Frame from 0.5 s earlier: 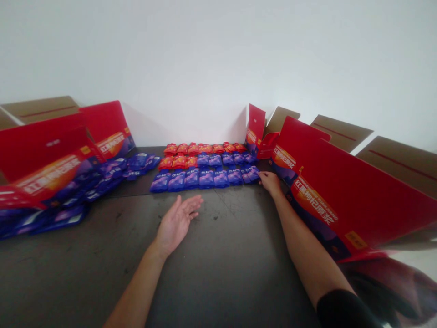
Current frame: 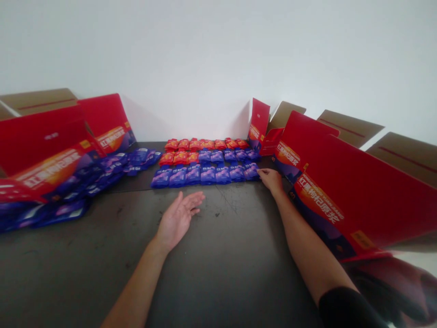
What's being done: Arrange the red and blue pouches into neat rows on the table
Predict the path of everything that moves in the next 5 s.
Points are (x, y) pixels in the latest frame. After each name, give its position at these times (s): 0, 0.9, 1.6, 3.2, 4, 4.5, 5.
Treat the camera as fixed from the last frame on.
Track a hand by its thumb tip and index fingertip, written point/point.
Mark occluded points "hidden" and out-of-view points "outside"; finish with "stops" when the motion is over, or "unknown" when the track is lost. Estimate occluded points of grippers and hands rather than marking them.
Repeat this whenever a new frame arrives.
left hand: (182, 192)/(202, 194) (182, 192)/(201, 193) (184, 192)/(202, 194) (194, 196)/(196, 196) (177, 194)/(181, 189) stops
right hand: (259, 170)/(258, 172) (257, 171)/(257, 171) (258, 170)/(258, 172) (90, 238)/(98, 226) (61, 225)/(64, 210) (64, 230)/(71, 220) (70, 225)/(65, 209)

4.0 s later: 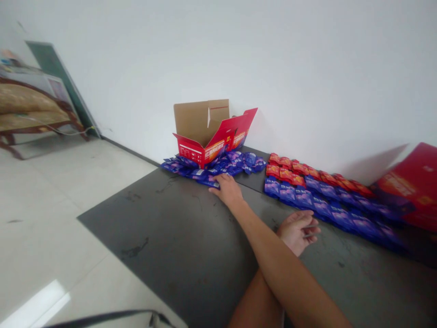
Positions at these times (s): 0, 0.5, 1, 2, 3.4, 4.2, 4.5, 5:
blue pouch: hidden (214, 184) (214, 185) (321, 197) hidden (422, 253) (426, 253) outside
blue pouch: hidden hidden (206, 185) (273, 209) (268, 207) (269, 207) (270, 206) (292, 200)
left hand: (314, 217)/(311, 213) (315, 219)/(313, 214) (315, 219)/(312, 213) (304, 217)/(310, 221) (270, 216)/(262, 203) (271, 214)/(263, 204) (274, 213)/(263, 204) (286, 202)/(278, 195)
right hand: (211, 189)/(213, 180) (212, 194)/(215, 188) (216, 192)/(216, 180) (308, 207)/(305, 207) unknown

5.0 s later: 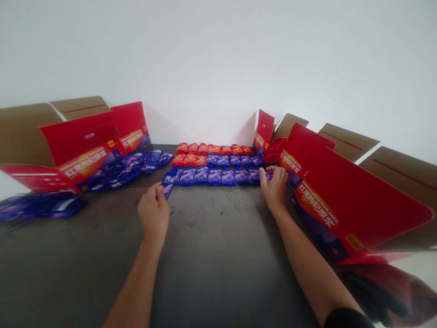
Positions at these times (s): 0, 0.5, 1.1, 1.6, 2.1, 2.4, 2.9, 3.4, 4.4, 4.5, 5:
blue pouch: (170, 184) (202, 189) (262, 166) (275, 175) (270, 175) stops
left hand: (161, 189)/(161, 185) (197, 192)/(197, 191) (205, 196)/(208, 195) (208, 198)/(210, 200) (208, 197)/(211, 200) (208, 198)/(211, 201) (209, 199)/(213, 202) (209, 199)/(213, 202) (206, 195)/(209, 195) stops
right hand: (261, 171)/(265, 170) (202, 207)/(205, 200) (263, 174)/(261, 174) (278, 178)/(278, 177) unknown

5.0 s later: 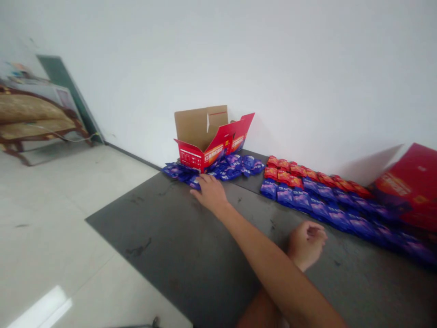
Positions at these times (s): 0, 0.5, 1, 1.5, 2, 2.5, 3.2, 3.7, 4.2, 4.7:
blue pouch: hidden hidden (200, 185) (199, 184) (200, 186) (200, 188) (292, 205) (362, 254) (370, 263) (336, 260)
blue pouch: hidden hidden hidden (195, 187) (195, 187) (195, 190) (276, 194) (343, 248) (332, 253) (272, 211)
left hand: (324, 235)/(325, 230) (334, 240)/(326, 233) (345, 248)/(334, 243) (340, 243)/(332, 240) (339, 243)/(332, 241) (342, 244)/(331, 241) (315, 222)/(318, 228) (355, 249)/(354, 250) (329, 234)/(330, 237) (271, 202)/(279, 205)
right hand: (193, 192)/(197, 181) (197, 190)/(198, 180) (205, 195)/(206, 188) (204, 195)/(208, 185) (203, 195)/(205, 185) (202, 199)/(208, 183) (277, 207)/(275, 201) (339, 254)/(340, 239) (368, 247)/(344, 236) (328, 245)/(321, 245)

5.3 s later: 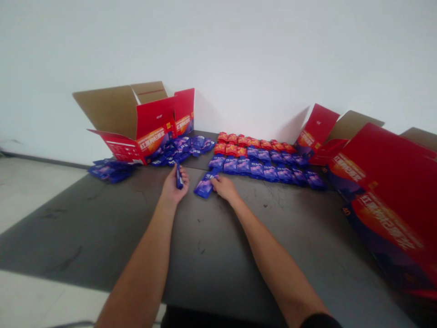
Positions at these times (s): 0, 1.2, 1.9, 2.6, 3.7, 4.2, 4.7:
blue pouch: (179, 175) (195, 174) (219, 174) (211, 183) (207, 185) (212, 185) (212, 185)
left hand: (178, 167)/(181, 167) (189, 162)/(196, 167) (199, 160)/(205, 160) (203, 180)/(204, 178) (204, 179)/(205, 179) (198, 172)/(198, 176) (189, 166)/(193, 175)
right hand: (213, 179)/(212, 189) (209, 172)/(208, 183) (218, 179)/(216, 183) (216, 184)/(215, 194) (208, 184)/(217, 175) (219, 179)/(220, 178) (114, 188)/(113, 174)

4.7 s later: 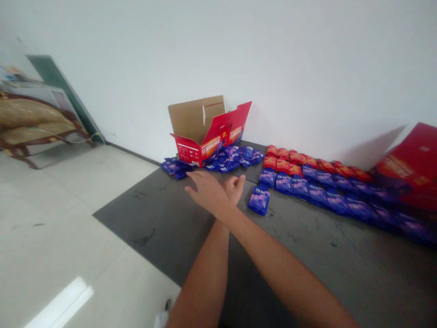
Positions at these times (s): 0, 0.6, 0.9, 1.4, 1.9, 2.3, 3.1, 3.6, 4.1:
blue pouch: hidden (168, 164) (168, 164) (173, 170) (191, 178) (201, 189) (218, 193) (221, 180) (309, 205)
blue pouch: hidden (164, 167) (164, 167) (169, 174) (187, 184) (199, 192) (206, 198) stops
left hand: (245, 177)/(246, 187) (244, 175)/(244, 185) (244, 175)/(244, 185) (248, 178)/(248, 186) (246, 224)/(245, 225) (207, 196)/(205, 180) (200, 204)/(209, 193) (205, 207)/(204, 186) (206, 203)/(205, 192)
right hand: (187, 186)/(186, 174) (159, 175)/(173, 161) (170, 173)/(174, 169) (182, 173)/(181, 172) (202, 182)/(192, 177) (204, 192)/(200, 187) (226, 197)/(216, 189) (233, 178)/(223, 174) (316, 207)/(311, 203)

